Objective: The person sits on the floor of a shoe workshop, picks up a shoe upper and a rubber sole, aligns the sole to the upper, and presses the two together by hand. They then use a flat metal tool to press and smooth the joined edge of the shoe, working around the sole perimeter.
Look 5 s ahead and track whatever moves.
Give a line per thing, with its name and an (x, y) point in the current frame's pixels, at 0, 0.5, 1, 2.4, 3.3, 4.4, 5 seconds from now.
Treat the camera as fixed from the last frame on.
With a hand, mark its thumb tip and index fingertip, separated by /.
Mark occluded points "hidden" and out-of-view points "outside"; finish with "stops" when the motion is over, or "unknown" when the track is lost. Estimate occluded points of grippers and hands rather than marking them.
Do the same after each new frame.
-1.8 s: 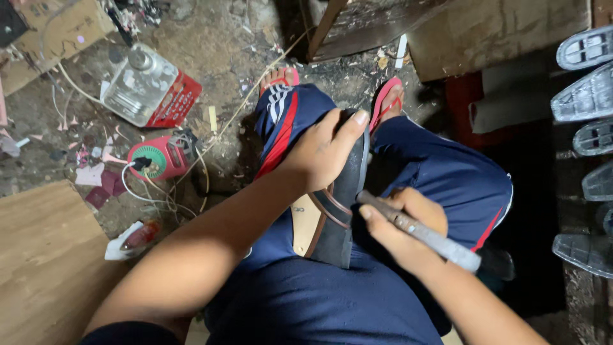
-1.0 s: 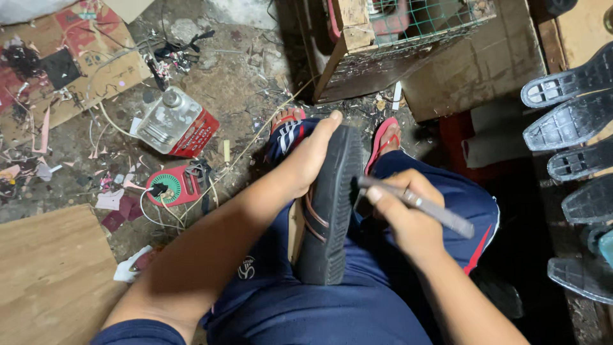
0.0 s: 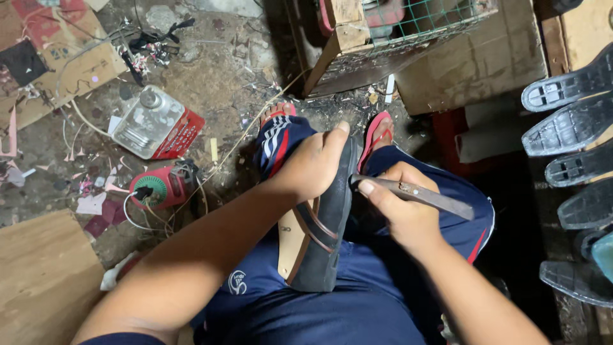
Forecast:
black loafer shoe with rubber sole: (321, 218) (318, 214) (322, 221) (385, 205) (352, 256) (300, 161) (305, 154)
cobbler's hammer with wooden handle: (410, 193) (401, 148) (414, 207) (543, 300) outside (379, 273) (354, 272)
left hand: (343, 123)/(341, 154) (344, 122)/(343, 152) (354, 129)/(339, 161) (394, 260)/(392, 171) (360, 293)/(372, 225) (312, 167)/(318, 172) (307, 173)/(320, 174)
right hand: (367, 187)/(379, 194) (362, 147)/(383, 159) (365, 200)/(387, 209) (468, 254)/(463, 250) (382, 298)/(406, 291) (345, 251)/(360, 251) (316, 247)/(342, 245)

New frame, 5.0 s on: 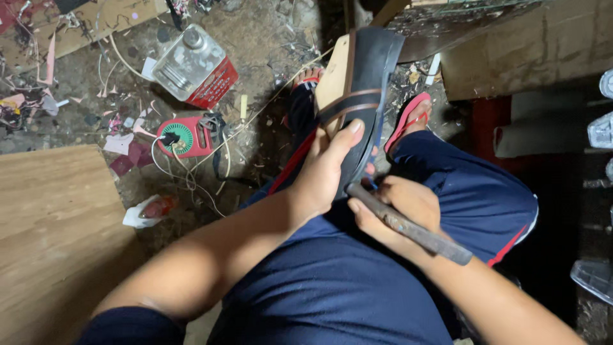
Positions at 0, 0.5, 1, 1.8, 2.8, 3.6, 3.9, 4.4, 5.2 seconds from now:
black loafer shoe with rubber sole: (356, 107) (360, 118) (354, 113) (393, 166) (386, 159) (386, 160) (391, 156) (397, 185) (372, 115)
cobbler's hammer with wooden handle: (404, 225) (408, 199) (400, 189) (392, 229) (392, 229) (392, 229) (392, 229) (392, 229) (467, 215)
left hand: (356, 127)/(367, 133) (337, 135)/(366, 142) (321, 132)/(364, 140) (390, 166)/(360, 184) (365, 176)/(370, 149) (370, 177)/(372, 152) (376, 174)/(370, 151) (406, 177)/(375, 167) (359, 122)/(363, 104)
right hand: (352, 206)/(381, 207) (365, 190)/(377, 190) (394, 189)/(403, 165) (401, 216)/(421, 184) (378, 183)/(389, 176) (382, 183)/(398, 176) (384, 179)/(404, 164) (403, 211)/(426, 192) (426, 226)/(427, 211)

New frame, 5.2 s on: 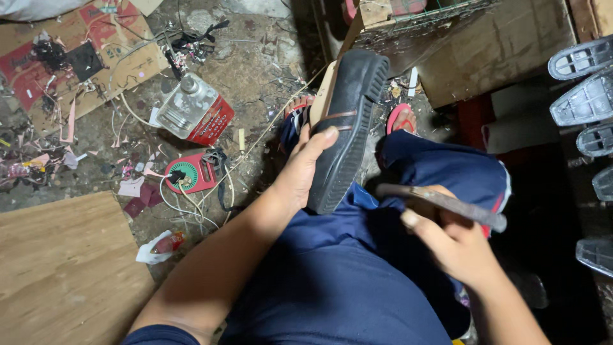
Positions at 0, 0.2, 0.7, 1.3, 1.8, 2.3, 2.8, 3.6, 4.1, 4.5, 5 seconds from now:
black loafer shoe with rubber sole: (345, 127) (341, 126) (349, 120) (355, 121) (354, 111) (347, 99) (341, 105) (332, 184) (331, 181) stops
cobbler's hammer with wooden handle: (436, 199) (409, 200) (384, 184) (405, 180) (401, 194) (396, 196) (397, 211) (413, 248) (398, 204) (390, 186) (401, 198)
left hand: (332, 133)/(337, 119) (329, 126)/(340, 120) (336, 126)/(342, 119) (351, 135)/(347, 117) (361, 117)/(356, 107) (357, 107)/(337, 98) (345, 101)/(344, 97) (321, 102)/(314, 124) (323, 101)/(317, 118) stops
right hand: (411, 220)/(411, 207) (372, 197)/(386, 202) (341, 189)/(365, 195) (364, 177)/(375, 191) (360, 185)/(375, 198) (354, 194)/(375, 200) (351, 201)/(374, 206) (369, 243)/(388, 241) (358, 223)/(384, 223) (356, 207)/(391, 207) (361, 217)/(391, 220)

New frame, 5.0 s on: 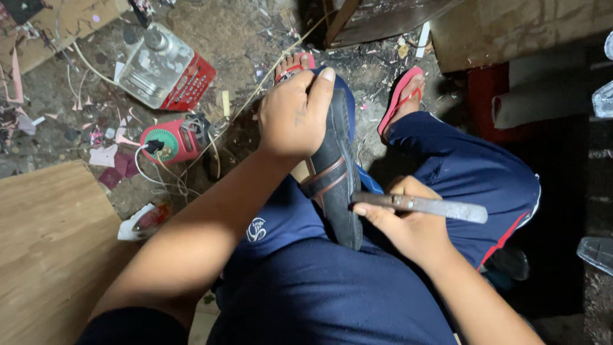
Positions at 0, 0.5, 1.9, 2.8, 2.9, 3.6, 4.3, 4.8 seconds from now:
black loafer shoe with rubber sole: (333, 168) (337, 174) (342, 166) (354, 171) (353, 170) (352, 162) (359, 160) (411, 170)
cobbler's hammer with wooden handle: (414, 204) (405, 141) (414, 158) (453, 180) (461, 180) (454, 139) (464, 133) (541, 212)
left hand: (330, 73)/(319, 97) (345, 80)/(329, 103) (341, 75)/(331, 97) (375, 85)/(369, 108) (375, 82)/(373, 106) (361, 76)/(360, 99) (374, 91)/(361, 105) (424, 225)/(428, 139)
right hand: (362, 211)/(395, 216) (351, 192)/(368, 172) (361, 164)/(390, 162) (399, 177)/(437, 181) (409, 175)/(446, 181) (393, 142)/(426, 142) (399, 133)/(431, 133) (475, 206)/(497, 214)

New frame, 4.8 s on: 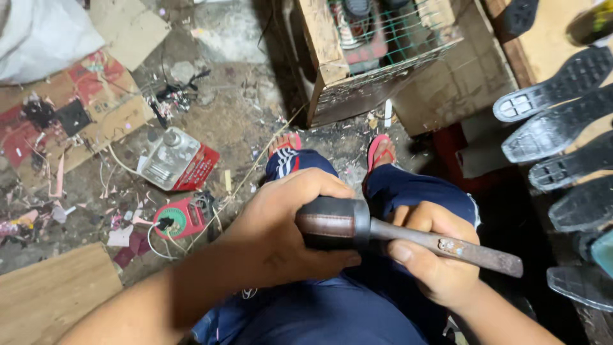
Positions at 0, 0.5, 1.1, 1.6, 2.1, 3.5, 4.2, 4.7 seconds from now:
black loafer shoe with rubber sole: (332, 222) (297, 254) (303, 217) (306, 208) (319, 219) (366, 203) stops
cobbler's hammer with wooden handle: (445, 246) (407, 299) (381, 264) (376, 249) (392, 238) (384, 211) (542, 286) (404, 219)
left hand: (347, 262)/(341, 200) (294, 254)/(277, 209) (307, 251)/(281, 206) (310, 245)/(279, 203) (312, 243)/(305, 202) (336, 199)/(330, 181) (330, 195)/(323, 177) (330, 190)/(324, 174)
right hand: (398, 247)/(419, 252) (359, 295)/(386, 295) (342, 266)/(371, 273) (336, 240)/(361, 252) (352, 248)/(379, 254) (380, 246)/(397, 226) (406, 268)/(432, 250) (411, 266)/(418, 249)

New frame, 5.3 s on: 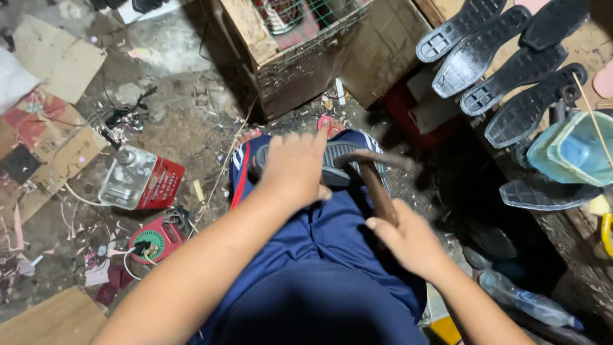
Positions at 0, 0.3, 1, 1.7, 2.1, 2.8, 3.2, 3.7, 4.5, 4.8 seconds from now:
black loafer shoe with rubber sole: (328, 163) (330, 168) (330, 168) (328, 166) (323, 169) (320, 172) (321, 171) (316, 196) (310, 225) (299, 218)
cobbler's hammer with wooden handle: (374, 180) (388, 171) (419, 197) (382, 191) (408, 190) (446, 163) (491, 247) (480, 211) (364, 177) (408, 201)
left hand: (319, 174)/(312, 137) (316, 169)/(319, 151) (311, 179)/(320, 147) (312, 168)/(317, 145) (312, 185)/(314, 141) (290, 191)/(280, 157) (293, 197)/(285, 160) (282, 185)/(279, 151) (299, 182)/(296, 181) (301, 174)/(296, 178)
right hand: (383, 225)/(391, 220) (401, 203)/(407, 205) (419, 224)/(434, 231) (386, 233)/(399, 224) (399, 228)/(410, 223) (394, 231)/(402, 211) (417, 243)/(406, 235) (420, 244)/(426, 219) (342, 201)/(351, 203) (307, 211)/(332, 200)

